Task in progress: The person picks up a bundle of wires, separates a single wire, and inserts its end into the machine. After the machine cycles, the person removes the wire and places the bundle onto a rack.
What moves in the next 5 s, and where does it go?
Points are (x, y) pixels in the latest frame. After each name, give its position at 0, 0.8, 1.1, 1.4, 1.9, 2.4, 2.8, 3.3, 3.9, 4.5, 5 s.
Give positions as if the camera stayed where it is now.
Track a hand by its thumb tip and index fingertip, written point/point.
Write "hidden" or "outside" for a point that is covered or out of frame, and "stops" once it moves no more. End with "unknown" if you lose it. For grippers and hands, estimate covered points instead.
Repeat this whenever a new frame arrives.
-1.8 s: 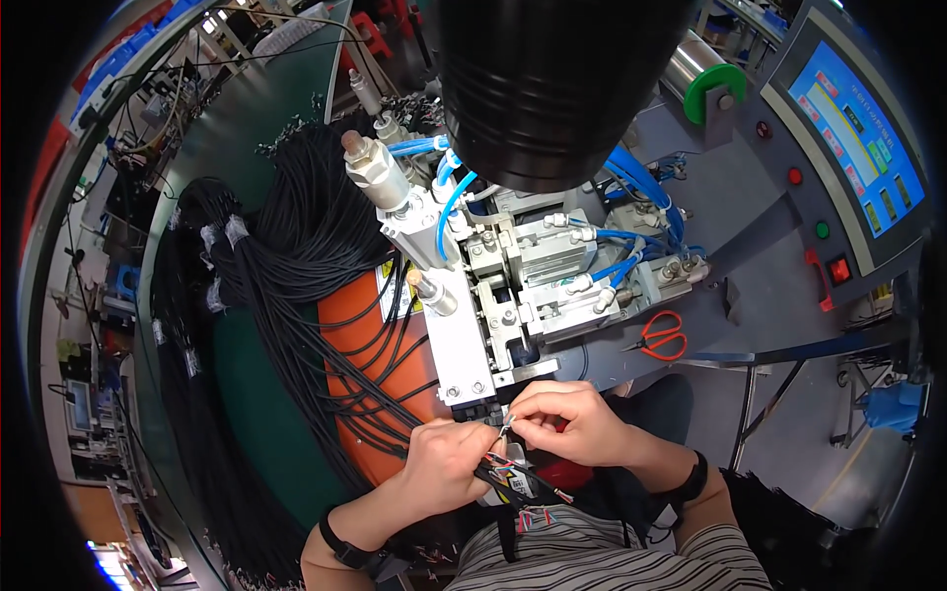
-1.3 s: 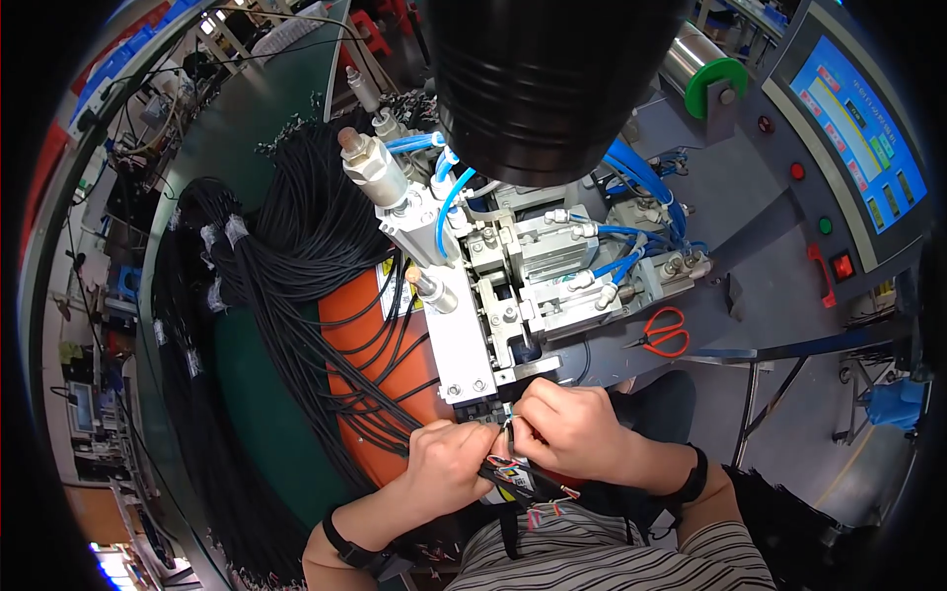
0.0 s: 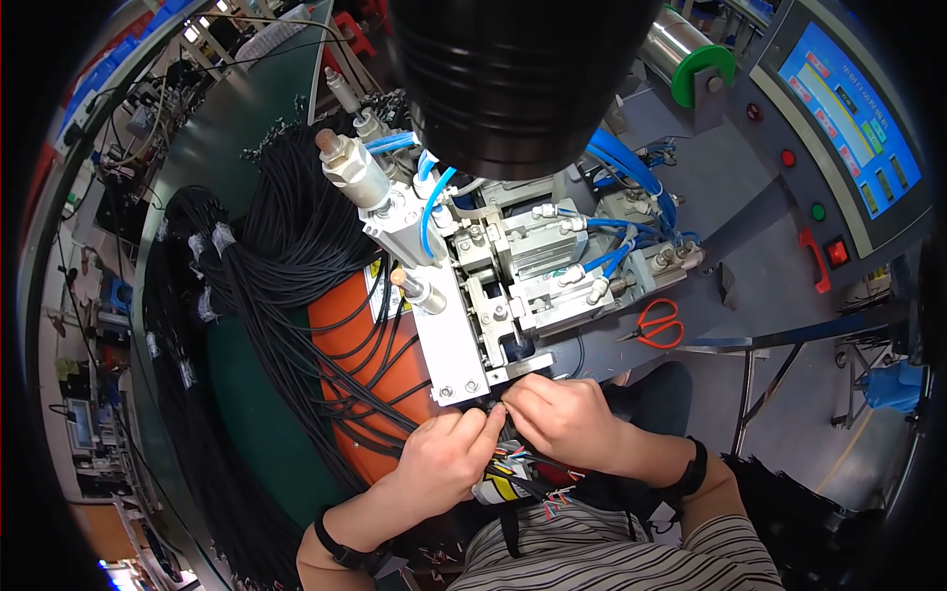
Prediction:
bundle of black cables: (364, 402) (346, 399) (346, 408) (347, 404) (362, 406) (361, 408) (364, 407) (362, 406) (362, 403) (341, 404) (348, 409)
left hand: (479, 455)/(499, 407) (444, 445)/(454, 411) (463, 446)/(468, 420) (477, 458)/(484, 432) (491, 444)/(495, 425) (492, 443)/(485, 433) (496, 453)/(487, 433) (479, 453)/(487, 409) (476, 460)/(500, 416) (439, 456)/(457, 416) (471, 444)/(466, 430)
right hand: (512, 414)/(511, 401) (513, 408)/(518, 400) (508, 444)/(499, 436) (502, 426)/(490, 414) (513, 417)/(493, 408) (507, 434)/(491, 404) (512, 423)/(493, 418) (516, 411)/(521, 408) (515, 416)/(516, 409) (510, 409)/(521, 404) (487, 441)/(474, 424)

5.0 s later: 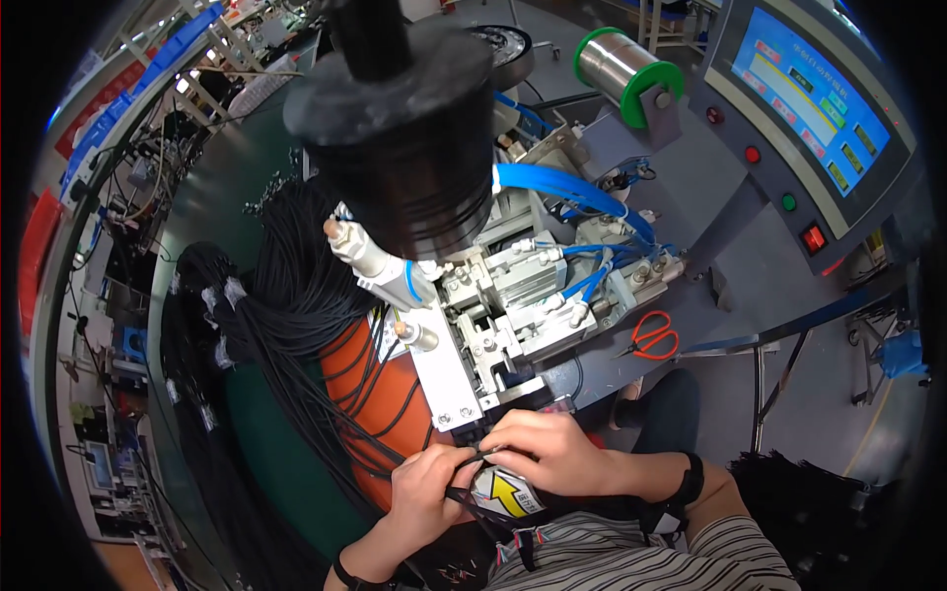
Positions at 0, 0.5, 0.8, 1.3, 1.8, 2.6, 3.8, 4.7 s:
left hand: (478, 465)/(471, 453) (491, 462)/(484, 449) (498, 471)/(496, 455) (497, 470)/(491, 464) (494, 478)/(487, 476) (485, 480)/(471, 479) (495, 468)/(503, 431) (473, 479)/(499, 436)
right hand: (491, 461)/(477, 446) (506, 451)/(486, 445) (499, 463)/(490, 441) (509, 448)/(493, 442) (511, 444)/(502, 437) (506, 450)/(493, 446) (516, 434)/(520, 428) (512, 427)/(515, 422)

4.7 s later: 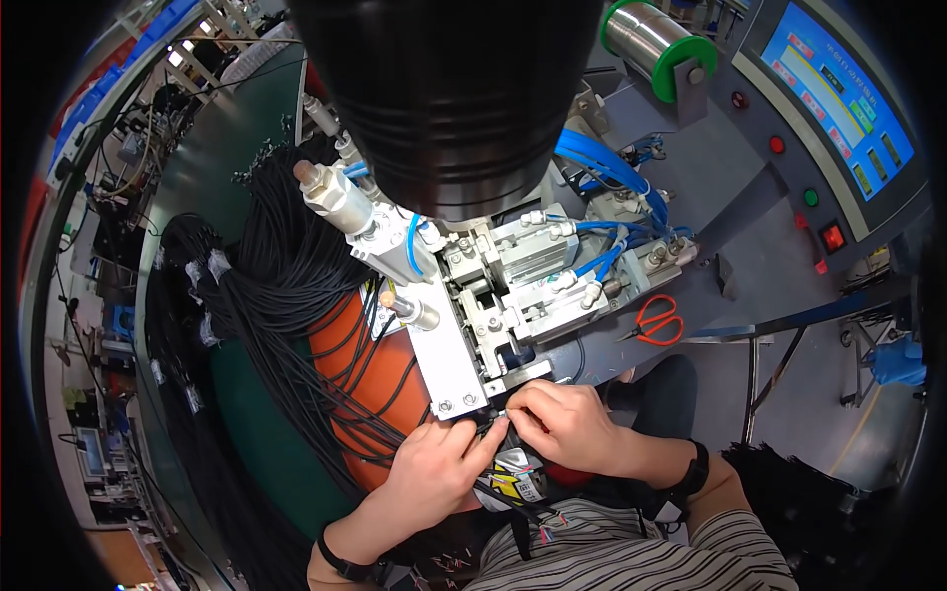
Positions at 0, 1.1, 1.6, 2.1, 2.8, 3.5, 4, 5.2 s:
left hand: (471, 467)/(500, 422) (460, 465)/(477, 424) (475, 460)/(474, 444) (494, 449)/(486, 431) (499, 445)/(493, 438) (500, 454)/(498, 446) (487, 462)/(499, 420) (474, 459)/(495, 419)
right hand: (514, 413)/(518, 408) (514, 415)/(521, 409) (499, 457)/(488, 441) (516, 417)/(494, 421) (508, 444)/(492, 419) (512, 437)/(507, 428) (520, 424)/(530, 420) (514, 411)/(519, 404)

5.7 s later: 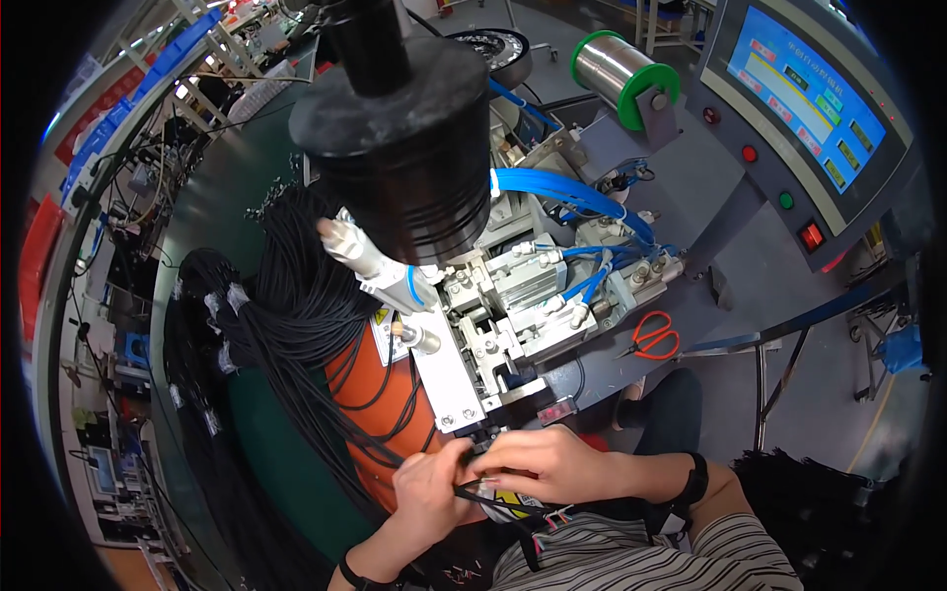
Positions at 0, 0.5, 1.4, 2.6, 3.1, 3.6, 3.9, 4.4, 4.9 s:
left hand: (469, 468)/(466, 449) (494, 466)/(489, 448) (500, 467)/(502, 449) (496, 465)/(499, 453) (486, 479)/(498, 434) (490, 469)/(503, 431) (457, 470)/(464, 439) (489, 479)/(485, 461) (489, 464)/(493, 446)
right hand: (493, 474)/(484, 454) (506, 450)/(498, 436) (515, 448)/(502, 444) (513, 443)/(518, 439) (520, 439)/(525, 432) (517, 433)/(522, 425) (520, 430)/(524, 426) (506, 458)/(494, 446) (524, 436)/(506, 423)

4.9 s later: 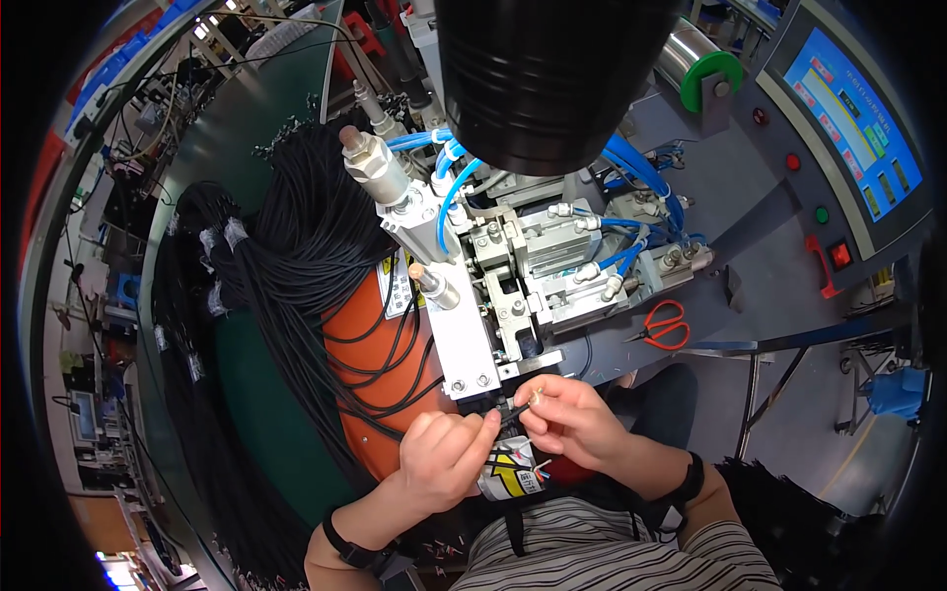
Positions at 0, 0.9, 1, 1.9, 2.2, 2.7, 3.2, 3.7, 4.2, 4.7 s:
bundle of black cables: (361, 405) (365, 400) (365, 400) (364, 400) (366, 400) (366, 401) (363, 398) (340, 388) (351, 391) (360, 386)
left hand: (490, 438)/(498, 418) (497, 429)/(492, 422) (495, 428)/(489, 422) (489, 438)/(500, 412) (482, 452)/(502, 402) (493, 445)/(508, 403) (495, 442)/(508, 403) (448, 434)/(457, 410) (481, 440)/(473, 430) (501, 455)/(510, 444)
right hand: (531, 411)/(514, 394) (522, 431)/(495, 399) (508, 440)/(493, 399) (521, 413)/(530, 410) (524, 412)/(532, 409) (520, 409)/(521, 399) (520, 408)/(524, 398) (525, 417)/(524, 403) (518, 425)/(500, 408) (521, 442)/(504, 433)

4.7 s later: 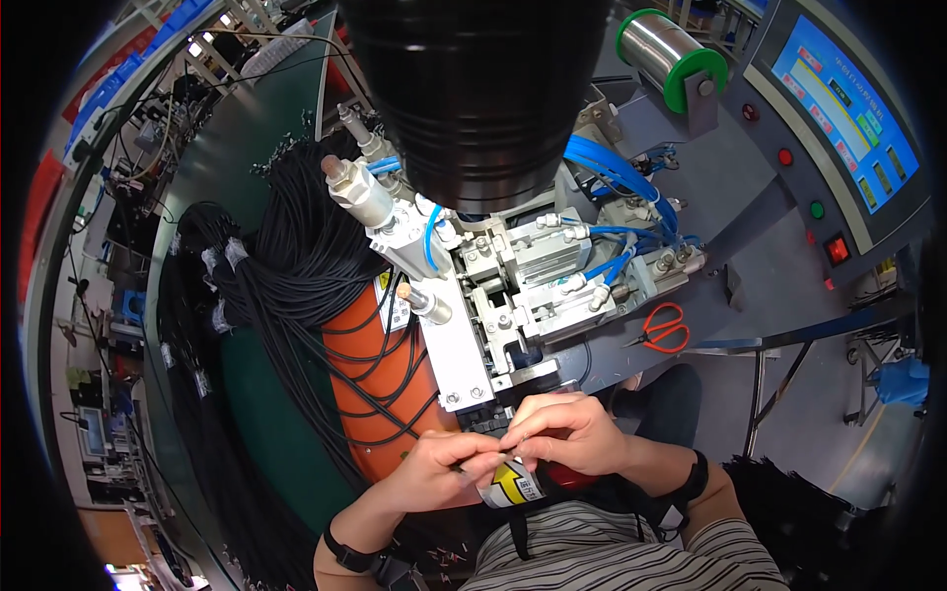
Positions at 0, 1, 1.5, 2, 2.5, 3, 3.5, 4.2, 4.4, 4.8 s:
bundle of black cables: (361, 399) (359, 404) (359, 408) (360, 408) (356, 406) (335, 416) (348, 420) stops
left hand: (500, 463)/(509, 452) (503, 452)/(495, 450) (490, 451)/(500, 418) (486, 456)/(499, 414) (487, 450)/(505, 410) (436, 433)/(443, 414) (489, 438)/(489, 425) (498, 440)/(499, 421) (503, 443)/(504, 435) (500, 442)/(493, 440)
right hand: (519, 450)/(501, 442) (521, 433)/(501, 418) (523, 422)/(529, 417) (521, 419)/(528, 415) (523, 410)/(529, 405) (516, 438)/(515, 426) (519, 418)/(500, 411) (522, 428)/(502, 412) (516, 429)/(495, 411) (510, 441)/(496, 418)

